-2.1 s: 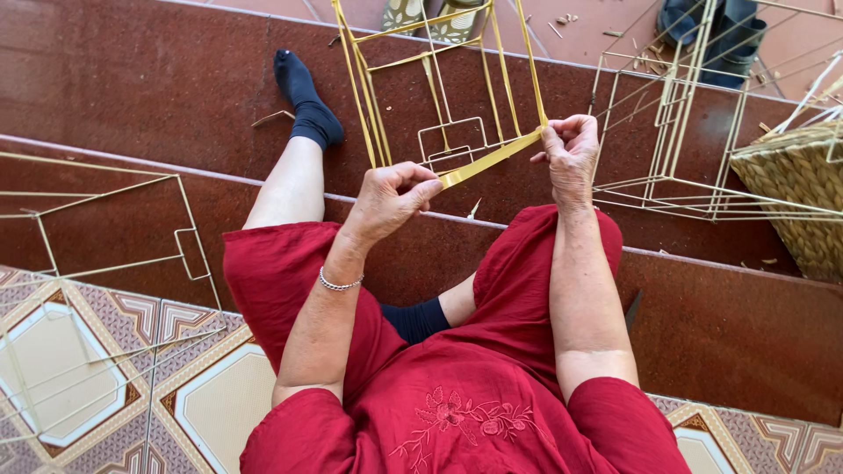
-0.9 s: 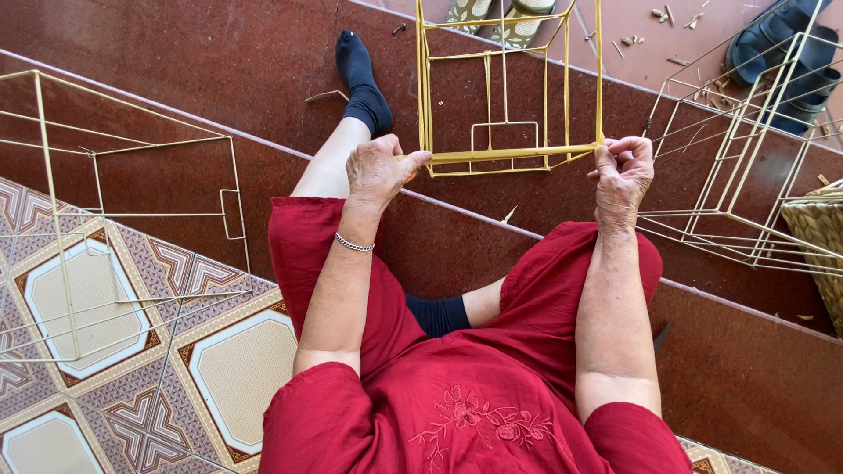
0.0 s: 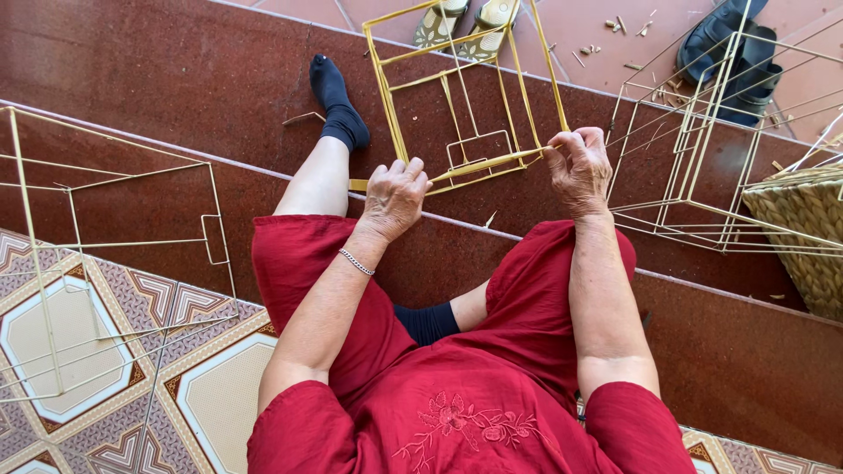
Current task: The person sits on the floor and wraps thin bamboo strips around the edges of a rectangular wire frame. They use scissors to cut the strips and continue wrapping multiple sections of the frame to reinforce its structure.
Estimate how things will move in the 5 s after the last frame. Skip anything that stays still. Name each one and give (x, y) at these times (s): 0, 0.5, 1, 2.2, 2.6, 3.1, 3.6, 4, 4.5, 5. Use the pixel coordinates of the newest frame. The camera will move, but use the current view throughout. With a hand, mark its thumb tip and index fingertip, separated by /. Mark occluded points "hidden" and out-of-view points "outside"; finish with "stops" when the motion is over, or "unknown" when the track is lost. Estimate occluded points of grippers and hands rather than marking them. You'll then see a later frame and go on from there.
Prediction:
roll of yellow tape: (361, 186) (402, 196) (406, 201) (401, 206) (400, 205) (401, 204) (401, 203) (400, 207) (399, 212) (425, 220)
left hand: (426, 186)/(418, 188) (460, 193)/(458, 192) (464, 201)/(467, 182) (458, 202)/(455, 200) (457, 204)/(454, 204) (464, 203)/(454, 208) (463, 204)/(453, 207) (459, 204)/(460, 193) (458, 206)/(465, 186) (439, 210)/(434, 199)
right hand: (546, 148)/(555, 139) (498, 159)/(498, 175) (512, 152)/(507, 149) (513, 143)/(523, 145) (552, 123)/(537, 142) (556, 117)/(551, 114) (562, 109)/(546, 115) (576, 104)/(556, 109) (480, 179)/(476, 179) (479, 172)/(475, 182)

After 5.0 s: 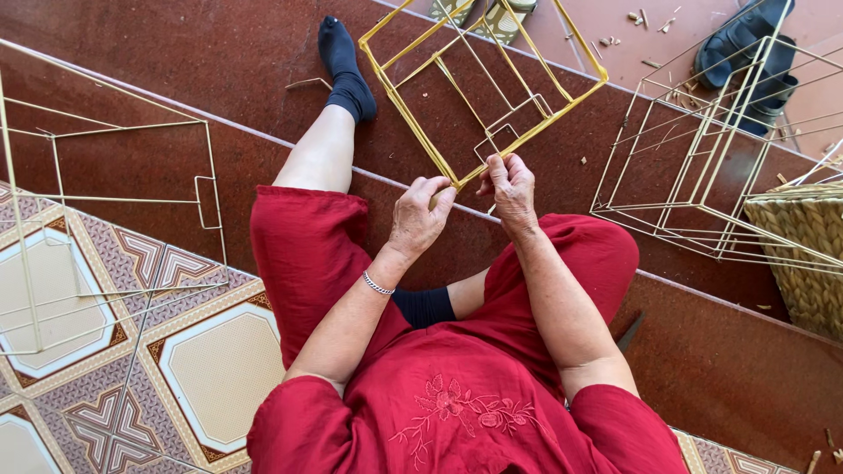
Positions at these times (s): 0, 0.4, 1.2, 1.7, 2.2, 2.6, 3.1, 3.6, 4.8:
yellow tape-wrapped wire frame: (481, 76) (485, 78) (480, 96) (481, 95) (482, 91) (482, 87) (491, 80) (491, 80) (482, 81)
roll of yellow tape: (436, 200) hidden hidden hidden hidden hidden (462, 193) (478, 201) hidden
black scissors: (627, 338) (627, 338) (610, 359) (642, 367) (526, 264) (504, 231) (502, 236) (643, 334) (656, 358)
left hand: (451, 191)/(447, 180) (453, 186)/(452, 183) (454, 179)/(459, 171) (453, 183)/(454, 184) (454, 183)/(451, 181) (456, 182)/(454, 183) (454, 194)/(453, 196) (473, 199)/(471, 197) (484, 159)/(478, 160)
right hand: (494, 157)/(488, 167) (494, 156)/(489, 163) (582, 390)/(609, 393) (627, 370)/(639, 357) (546, 274)/(529, 284) (516, 236)/(507, 251) (505, 255)/(503, 238) (620, 349)/(645, 327) (556, 233)/(573, 214)

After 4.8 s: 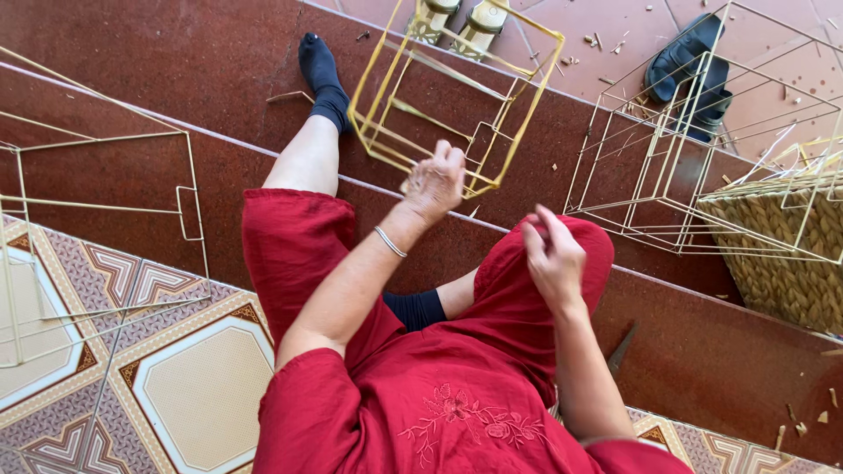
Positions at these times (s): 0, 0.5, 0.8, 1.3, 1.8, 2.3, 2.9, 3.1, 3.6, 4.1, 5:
yellow tape-wrapped wire frame: (454, 95) (474, 101) (478, 90) (478, 90) (466, 95) (465, 91) (466, 97) (472, 91) (472, 99) stops
roll of yellow tape: hidden (468, 190) (490, 165) (494, 158) (471, 116) (470, 109) (459, 110) (419, 106) (373, 111) (334, 115) (337, 117)
left hand: (460, 166)/(454, 167) (475, 169)/(478, 167) (487, 161)/(491, 155) (496, 167)/(497, 134) (483, 115)/(480, 113) (482, 110)/(478, 104) (467, 100)/(465, 109) (425, 85)/(420, 95) (392, 106)/(364, 100) (391, 105)/(389, 103) (391, 105)/(393, 108)
right hand: (530, 228)/(544, 211) (550, 168)/(564, 146) (514, 170)/(518, 156) (523, 144)/(529, 147) (535, 91)/(538, 99) (530, 94)/(534, 98) (520, 106)/(525, 110) (525, 104)/(527, 116) (523, 107)/(526, 116) (510, 101)/(513, 101) (449, 110)/(449, 103)

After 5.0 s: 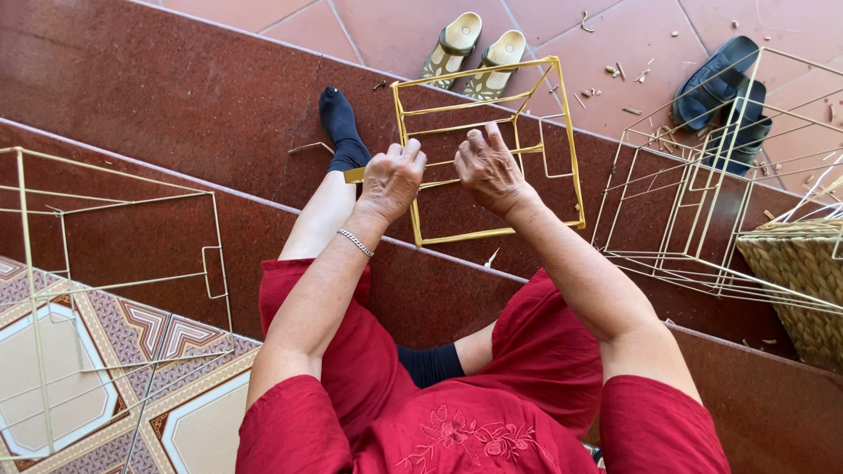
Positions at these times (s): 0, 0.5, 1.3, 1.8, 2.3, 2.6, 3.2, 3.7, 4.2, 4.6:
yellow tape-wrapped wire frame: (487, 149) (489, 144) (498, 145) (490, 150) (502, 140) (501, 139) (494, 141) stops
roll of yellow tape: (357, 175) (370, 185) (404, 196) (423, 202) (427, 193) (429, 202) (426, 195) (427, 202) (427, 210) (428, 217)
black scissors: (595, 456) (595, 456) (595, 456) (641, 433) (631, 440) (647, 437) (440, 321) (422, 261) (436, 247) (546, 320)
left hand: (409, 160)/(411, 163) (434, 169)/(421, 167) (447, 168)/(436, 170) (440, 173)/(426, 175) (431, 181)/(425, 159) (435, 179)/(432, 184) (430, 180)/(429, 180) (432, 181)/(431, 181) (429, 186)/(427, 186) (438, 183)/(436, 186)
right hand: (466, 162)/(467, 155) (552, 133)/(559, 152) (637, 358)/(646, 350) (616, 426)/(644, 428) (628, 430)/(654, 429) (666, 423)/(660, 415) (528, 291)/(499, 270) (477, 227)/(470, 239) (469, 234)/(468, 229) (590, 324)/(586, 281)

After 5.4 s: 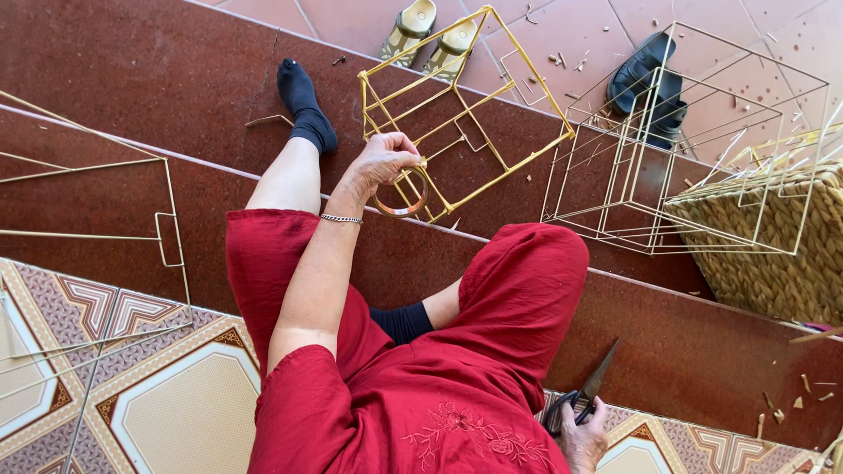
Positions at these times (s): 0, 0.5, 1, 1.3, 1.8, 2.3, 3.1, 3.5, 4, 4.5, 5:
yellow tape-wrapped wire frame: (464, 116) (459, 107) (463, 102) (461, 97) (497, 67) (778, 96) (816, 149) (814, 138) (789, 138) (743, 145) (743, 145)
roll of yellow tape: (399, 190) (448, 158) (456, 163) (423, 134) (351, 144) (336, 138) (352, 156) (347, 160) (338, 155) (241, 226) (98, 276)
black scissors: (584, 394) (561, 399) stops
bare rectangular wire frame: (72, 237) (72, 237) (72, 237) (72, 237) (72, 237) (72, 237) (72, 237) (72, 237) (72, 237) (72, 237) (4, 243)
left hand: (419, 159)/(415, 157) (466, 127)/(463, 128) (472, 123)/(472, 124) (423, 87)/(422, 90) (323, 104)/(327, 105) (306, 94)/(311, 93) (329, 113)/(334, 115) (324, 119)/(327, 120) (309, 116)/(314, 114) (203, 199)/(210, 199) (66, 264)/(72, 266)
right hand: (564, 397)/(598, 392) (603, 321)/(616, 313) (476, 147)/(482, 133) (483, 124)/(482, 129) (604, 112)/(586, 127) (835, 214)/(798, 212) (714, 228)/(690, 230) (717, 223)/(695, 219) (703, 250)/(668, 228) (636, 231)/(623, 228) (617, 209)/(602, 213)

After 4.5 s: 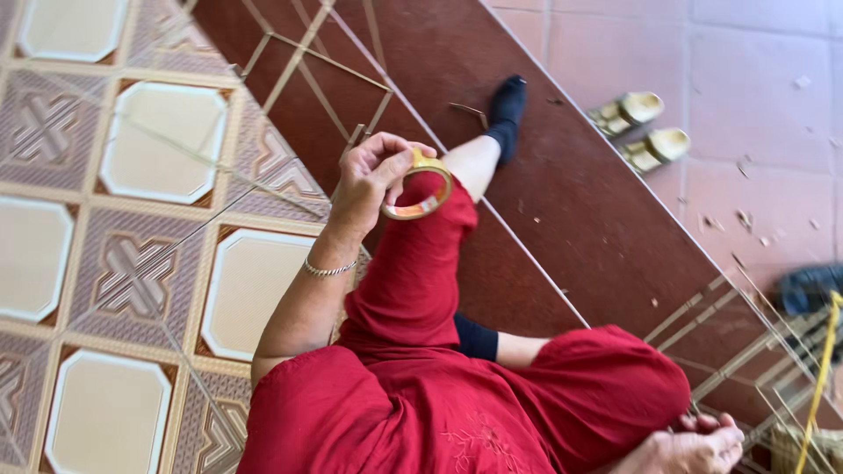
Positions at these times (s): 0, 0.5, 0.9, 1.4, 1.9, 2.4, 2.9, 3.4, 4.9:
roll of yellow tape: (415, 188) (298, 156) (325, 90) (565, 18) (600, 88) (628, 144) (603, 264) (606, 253) (501, 194)
bare rectangular wire frame: (250, 92) (261, 93) (337, 63) (580, 117) (614, 198) (605, 200) (590, 173) (645, 189) (562, 145)
left hand: (406, 152)/(410, 155) (288, 136)/(290, 139) (309, 38)/(311, 43) outside unknown
right hand: (736, 433)/(722, 419) (731, 398)/(711, 390) (708, 377)/(690, 372) (693, 270)/(752, 260) (725, 340)/(703, 337) (714, 328)/(692, 322) (719, 298)/(712, 296) (693, 233)/(712, 238) (680, 297)/(678, 283)

